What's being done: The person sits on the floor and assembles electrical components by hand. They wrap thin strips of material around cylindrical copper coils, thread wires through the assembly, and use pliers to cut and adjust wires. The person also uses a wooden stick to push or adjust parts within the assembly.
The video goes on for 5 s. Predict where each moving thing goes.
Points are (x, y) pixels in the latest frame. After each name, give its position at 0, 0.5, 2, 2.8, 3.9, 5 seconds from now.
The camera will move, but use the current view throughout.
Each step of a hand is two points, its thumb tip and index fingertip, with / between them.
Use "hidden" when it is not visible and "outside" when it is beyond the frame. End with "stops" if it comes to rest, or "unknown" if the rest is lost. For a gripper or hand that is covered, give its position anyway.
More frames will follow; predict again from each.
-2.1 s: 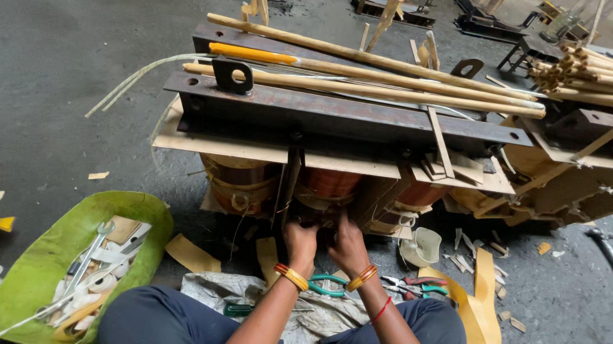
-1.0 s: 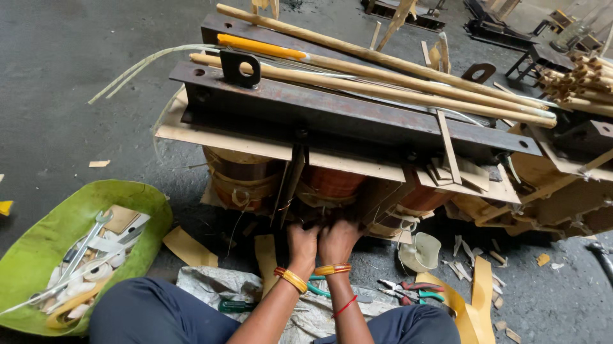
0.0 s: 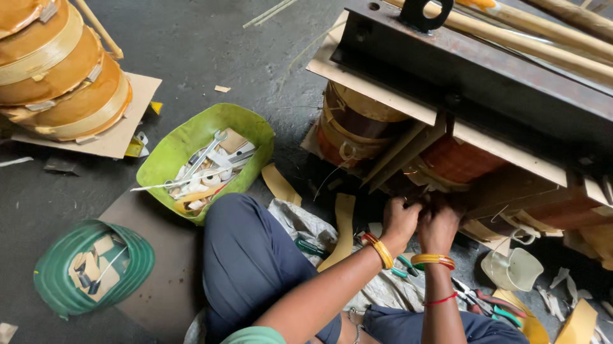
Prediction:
short yellow paper strip: (281, 185) (277, 174) outside outside outside outside
left hand: (421, 203)/(425, 200) (303, 178)/(303, 178) (515, 330)/(518, 324) (520, 315)/(528, 329) (520, 337)/(527, 331) (511, 336)/(528, 342)
right hand: (426, 202)/(428, 197) (435, 214)/(454, 202) outside outside outside outside

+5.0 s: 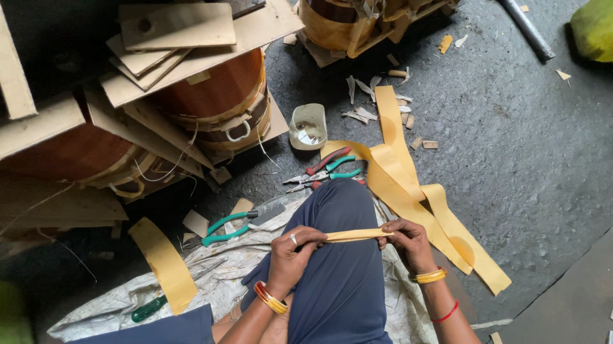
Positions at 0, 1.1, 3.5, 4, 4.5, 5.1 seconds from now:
short yellow paper strip: (357, 235) (352, 239) hidden (212, 291) (222, 313) (270, 264)
left hand: (316, 241)/(325, 235) (328, 251)/(327, 244) unknown
right hand: (391, 233)/(387, 231) (379, 220)/(379, 215) (335, 163)/(327, 136) (326, 247)/(329, 209) (273, 294)/(244, 271) (269, 225)/(260, 212)

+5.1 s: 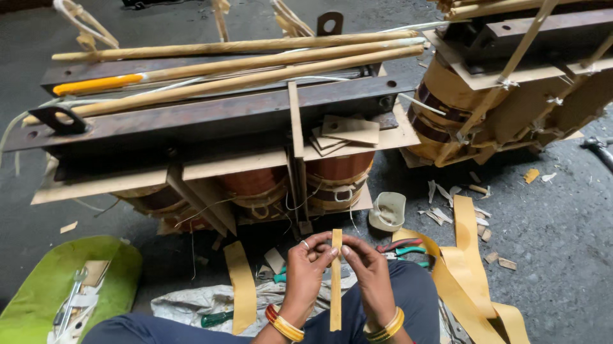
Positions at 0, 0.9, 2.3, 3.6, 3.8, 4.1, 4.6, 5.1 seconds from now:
short yellow paper strip: (336, 280) (359, 226) (356, 200) (371, 217) (363, 210) (346, 202) (353, 217) (356, 201)
left hand: (338, 250)/(337, 235) (343, 201)/(341, 200) (357, 201)/(350, 199) (356, 213)/(350, 209) (355, 214)/(344, 214) (358, 219)/(349, 214) (359, 233)/(352, 219) (357, 229)/(353, 225)
right hand: (344, 250)/(339, 240) (352, 205)/(345, 201) (357, 201)/(352, 203) (372, 215)/(364, 201) (369, 214)/(366, 198) (365, 214)/(356, 206) (363, 222)/(354, 208) (366, 216)/(360, 206)

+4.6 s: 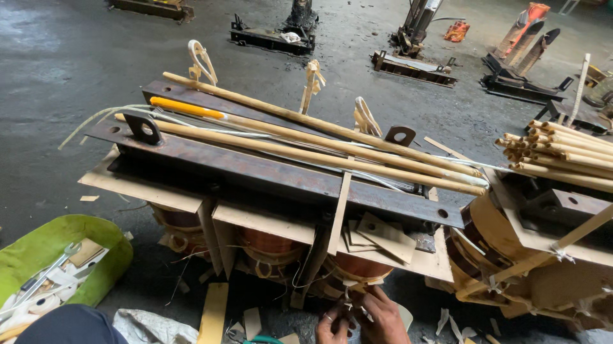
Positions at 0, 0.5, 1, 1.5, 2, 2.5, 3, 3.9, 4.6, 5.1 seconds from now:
short yellow paper strip: (349, 300) (358, 285) (353, 333) (351, 287) (347, 281) (373, 293) (368, 286) (344, 310) (370, 291) (349, 288)
left hand: (347, 319)/(346, 299) (347, 315)/(345, 309) (354, 324)/(352, 325) (350, 305)/(351, 297) (351, 293)/(344, 293) (348, 296)/(345, 293) (349, 313)/(348, 293) (350, 299)/(350, 303) (353, 292)/(347, 290) (343, 299)/(344, 288)
right hand: (357, 313)/(354, 295) (362, 308)/(361, 295) (364, 317)/(354, 296) (367, 307)/(365, 286) (357, 306)/(358, 289) (358, 311)/(358, 299) (366, 313)/(358, 293) (360, 312)/(357, 298) (355, 311)/(356, 297) (352, 297)/(350, 292)

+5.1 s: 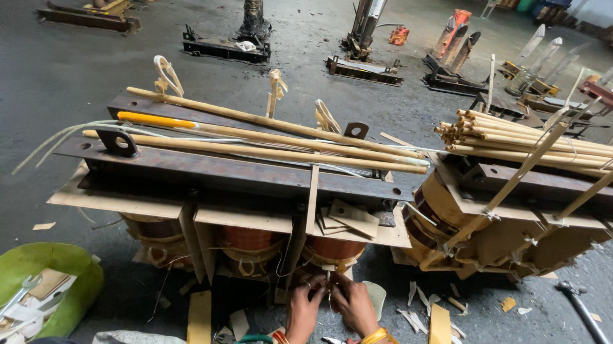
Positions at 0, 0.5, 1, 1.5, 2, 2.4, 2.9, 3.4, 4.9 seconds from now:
left hand: (324, 290)/(324, 280) (326, 292)/(322, 285) (328, 281)/(330, 281) (330, 279)/(321, 272) (320, 282)/(324, 276) (322, 285)/(318, 284) (322, 281)/(321, 281) (330, 276)/(315, 271) (326, 272)/(319, 272)
right hand: (332, 286)/(329, 282) (338, 293)/(334, 277) (335, 295)/(336, 276) (337, 288)/(350, 279) (327, 283)/(328, 277) (338, 291)/(337, 270) (335, 292)/(341, 274) (338, 286)/(349, 281) (335, 289)/(336, 271)

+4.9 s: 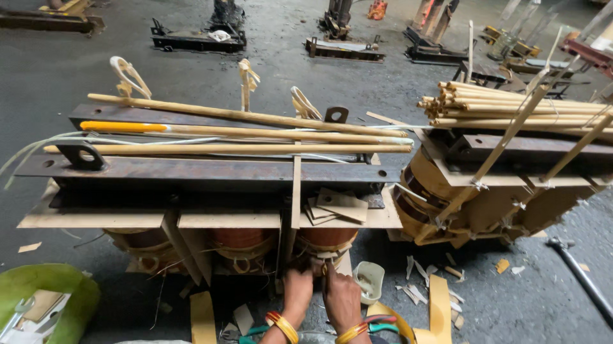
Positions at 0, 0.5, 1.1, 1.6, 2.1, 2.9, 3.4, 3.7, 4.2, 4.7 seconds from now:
right hand: (329, 280)/(329, 263) (372, 280)/(382, 263) (364, 290)/(360, 277) (362, 283)/(367, 260) (320, 261)/(327, 255) (323, 294)/(321, 274) (316, 279)/(318, 261) (316, 273)/(319, 262) (323, 271)/(323, 259) (325, 277)/(326, 263)

